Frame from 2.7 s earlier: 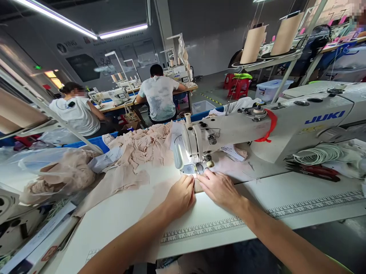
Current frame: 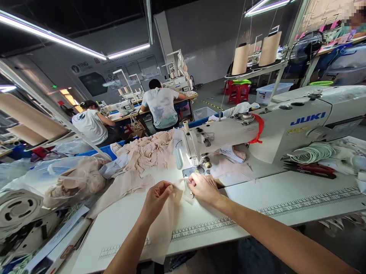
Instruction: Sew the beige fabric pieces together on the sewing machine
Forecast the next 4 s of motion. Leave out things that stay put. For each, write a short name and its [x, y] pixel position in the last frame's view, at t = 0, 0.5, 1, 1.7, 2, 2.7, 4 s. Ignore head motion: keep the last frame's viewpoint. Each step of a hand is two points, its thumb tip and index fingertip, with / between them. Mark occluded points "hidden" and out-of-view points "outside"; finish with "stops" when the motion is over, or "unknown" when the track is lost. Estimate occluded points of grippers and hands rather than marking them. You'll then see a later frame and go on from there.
beige fabric piece with sheer mesh: [166, 217] [155, 215] [160, 211] [193, 191] [189, 196] hidden [197, 188]
beige fabric strip: hidden hidden hidden [140, 202] [141, 203] [155, 209] [152, 200]
left hand: [172, 185]/[173, 192] [154, 182]/[154, 188] [149, 195]/[149, 198] [138, 174]/[137, 177] [133, 179]/[132, 184] [167, 186]/[165, 192] [193, 181]/[190, 183]
right hand: [192, 184]/[193, 186] [183, 188]/[184, 191] [200, 182]/[204, 190] [207, 183]/[203, 186] [201, 184]/[202, 190] unknown

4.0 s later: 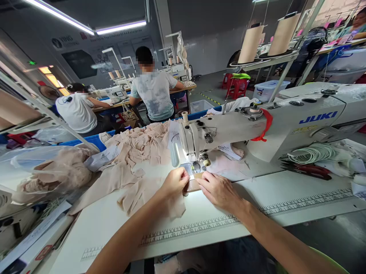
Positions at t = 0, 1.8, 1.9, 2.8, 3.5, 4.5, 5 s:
beige fabric piece with sheer mesh: [192, 185] [190, 181] [190, 182] [189, 182] [171, 252] hidden hidden
beige fabric strip: [143, 198] [138, 196] [139, 195] [139, 194] [155, 241] hidden hidden
left hand: [187, 178]/[184, 180] [193, 182]/[196, 179] [193, 182]/[196, 178] [192, 178]/[196, 175] unknown
right hand: [203, 184]/[202, 188] [205, 174]/[201, 175] [205, 166]/[204, 170] [206, 163]/[208, 173] [190, 273]/outside [235, 175]/[232, 178] [231, 162]/[229, 164]

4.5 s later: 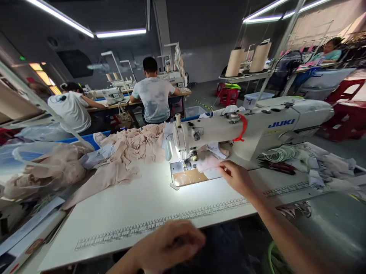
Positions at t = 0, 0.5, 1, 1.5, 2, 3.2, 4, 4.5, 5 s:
sheer pale mesh piece: hidden [210, 163] [206, 167] [154, 178] [138, 179] [179, 181] [181, 180] [182, 182] [182, 176]
beige fabric strip: hidden hidden hidden hidden [123, 169] [161, 201] [160, 199] [145, 202] [153, 199]
left hand: [200, 232]/[208, 232] [207, 163]/[208, 158] [200, 167]/[199, 172] [149, 174]/[151, 175] [130, 175]/[131, 178] [180, 175]/[176, 178] [178, 176]/[176, 178] [180, 186]/[187, 183] [182, 178]/[187, 176]
right hand: [220, 171]/[218, 174] [218, 160]/[216, 163] [219, 163]/[218, 166] [218, 161]/[219, 163] [219, 161]/[217, 161] [185, 183]/[186, 184] [188, 179]/[185, 180] [188, 182]/[186, 182] [196, 168]/[193, 170]

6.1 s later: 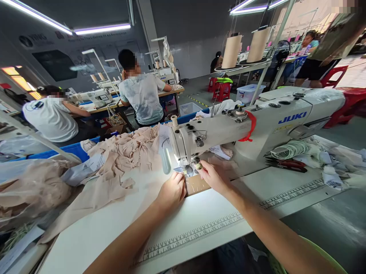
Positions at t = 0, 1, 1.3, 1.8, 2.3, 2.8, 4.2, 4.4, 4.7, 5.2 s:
sheer pale mesh piece: [184, 184] [178, 188] [178, 196] [182, 194] [183, 189] [191, 186] [180, 193] [182, 192] [184, 190] [187, 186]
beige fabric strip: [157, 205] [183, 204] [181, 218] [123, 256] [118, 243] [131, 233] stops
beige fabric strip: hidden hidden hidden hidden hidden [105, 191] [139, 200] [138, 212] [138, 205] [138, 203]
left hand: [184, 183]/[187, 184] [170, 180]/[169, 185] [175, 187]/[172, 195] [153, 196]/[151, 202] [127, 197]/[132, 192] [92, 185]/[89, 184] [160, 182]/[156, 188] [167, 191]/[161, 198] [181, 185]/[175, 188] [181, 181]/[178, 183]
right hand: [197, 166]/[199, 173] [184, 188]/[182, 183] [183, 192]/[179, 186] [187, 186]/[186, 192] [189, 183]/[188, 190] [199, 176]/[197, 182] [181, 195]/[178, 190] [189, 196]/[184, 190] [191, 192]/[190, 192] [198, 182]/[195, 186]

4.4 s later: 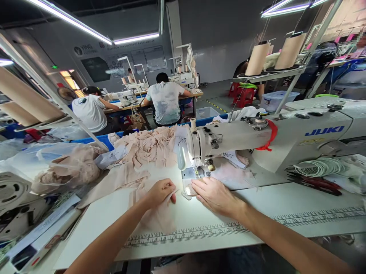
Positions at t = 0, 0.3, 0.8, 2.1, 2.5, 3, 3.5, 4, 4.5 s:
sheer pale mesh piece: [192, 190] [194, 189] [198, 186] [195, 185] [198, 188] [196, 183] stops
beige fabric strip: [152, 199] [153, 193] [152, 193] [153, 190] [153, 197] [153, 192] stops
left hand: [179, 186]/[172, 192] [192, 182]/[186, 185] [191, 180]/[189, 182] [191, 177]/[192, 182] [195, 194]/[202, 187] [195, 187]/[199, 184] [196, 187]/[199, 185] [196, 184]/[198, 184] [191, 177]/[195, 176]
right hand: [198, 195]/[194, 189] [201, 192]/[199, 192] [209, 183]/[205, 187] [207, 188]/[202, 189] [206, 187]/[199, 185] [213, 177]/[207, 181] unknown

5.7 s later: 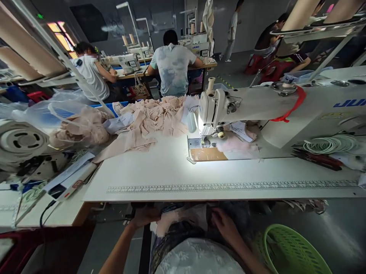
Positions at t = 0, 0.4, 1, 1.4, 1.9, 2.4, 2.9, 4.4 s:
sheer pale mesh piece: hidden hidden [232, 144] [234, 143] [179, 153] [156, 147] [155, 145] [200, 155]
beige fabric strip: hidden hidden hidden hidden hidden [128, 140] [132, 138] [171, 171]
right hand: [212, 214]/[209, 217] [243, 181]/[239, 186] [242, 142]/[239, 144] [244, 145]/[242, 147] [243, 146]/[245, 149] [246, 140]/[245, 143] [242, 142]/[238, 146] [210, 154]/[207, 158]

